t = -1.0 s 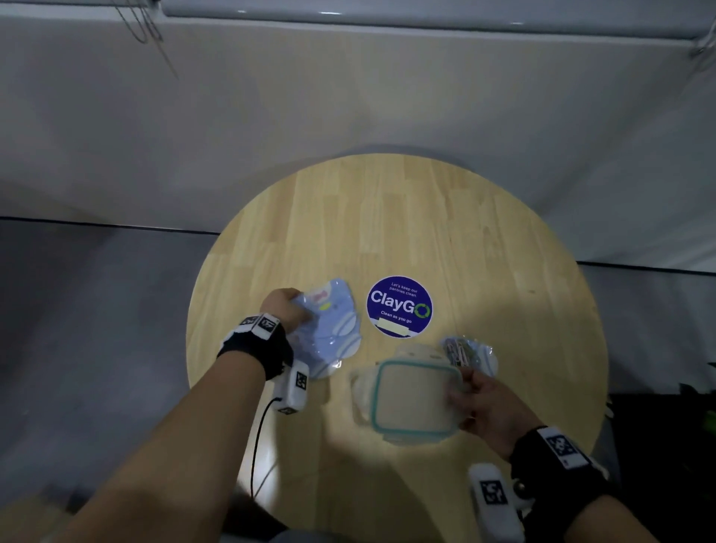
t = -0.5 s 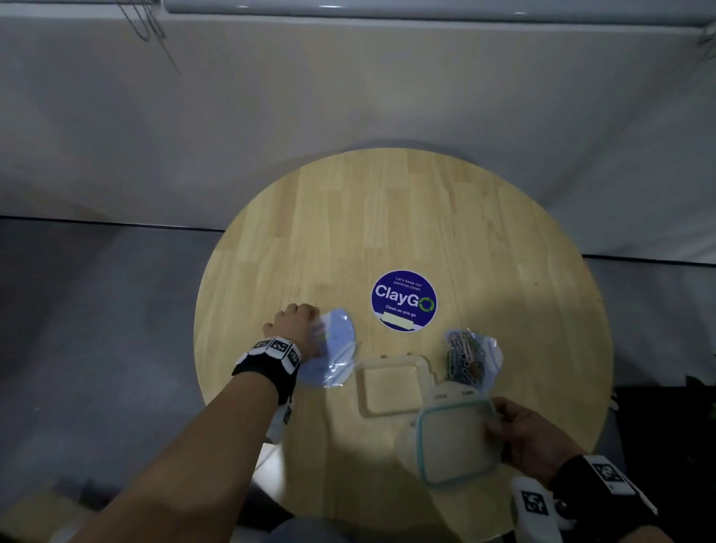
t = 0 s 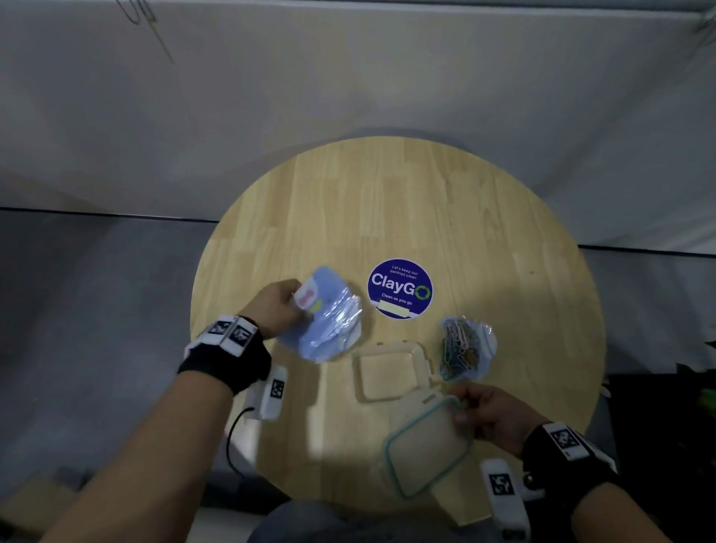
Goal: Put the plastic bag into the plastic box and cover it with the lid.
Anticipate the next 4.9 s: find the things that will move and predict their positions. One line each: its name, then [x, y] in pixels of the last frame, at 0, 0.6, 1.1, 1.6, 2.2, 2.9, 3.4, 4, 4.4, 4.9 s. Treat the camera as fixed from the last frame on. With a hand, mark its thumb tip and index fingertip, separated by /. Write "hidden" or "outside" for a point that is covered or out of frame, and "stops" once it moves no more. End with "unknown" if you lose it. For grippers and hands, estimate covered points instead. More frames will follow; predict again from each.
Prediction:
light blue plastic bag: [327, 316] [393, 347] [403, 370] [412, 374] hidden hidden hidden hidden hidden hidden
clear lid with teal rim: [427, 447] [395, 435] [420, 438] [416, 452] [414, 389] [400, 374] [395, 373] [394, 371] [391, 366] [389, 374]
left hand: [314, 313]/[305, 308] [376, 353]/[380, 343] [390, 350]/[392, 342] [396, 368]/[396, 359] [379, 363]/[376, 361] [362, 358]/[371, 344] [365, 354]/[355, 359] [360, 346]/[366, 339] [354, 343]/[361, 339] [354, 352]/[346, 366]
right hand: [460, 437]/[445, 404] [411, 413]/[403, 396] [435, 429]/[429, 411] [413, 419]/[406, 411] [437, 382]/[438, 365] [425, 363]/[430, 351] [418, 366]/[434, 364] [417, 359]/[432, 362] [416, 349]/[431, 357] [412, 365]/[429, 368]

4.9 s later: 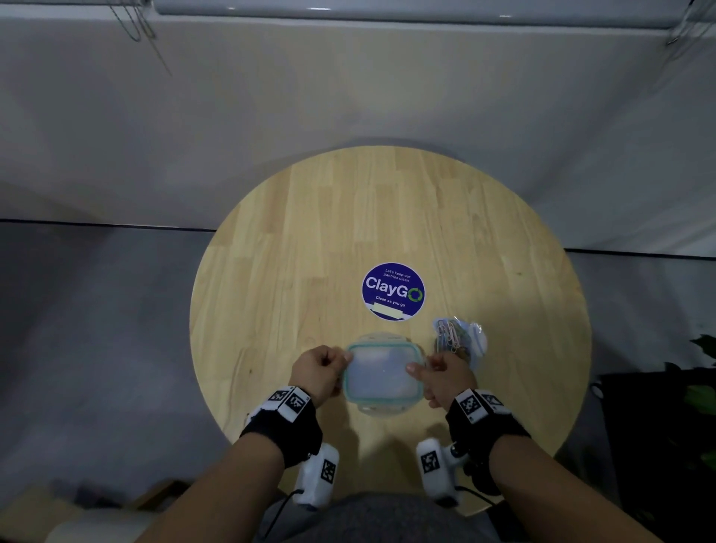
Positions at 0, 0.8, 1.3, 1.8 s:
clear lid with teal rim: [384, 373] [384, 363] [386, 361] [373, 353]
clear plastic box: [384, 378] [384, 370] [386, 367] [374, 357]
left hand: [350, 353]/[342, 366] [348, 350]/[338, 352] [345, 350]/[346, 319] [358, 344]/[343, 338]
right hand: [406, 364]/[423, 367] [406, 352]/[422, 362] [418, 344]/[432, 366] [376, 368]/[379, 372]

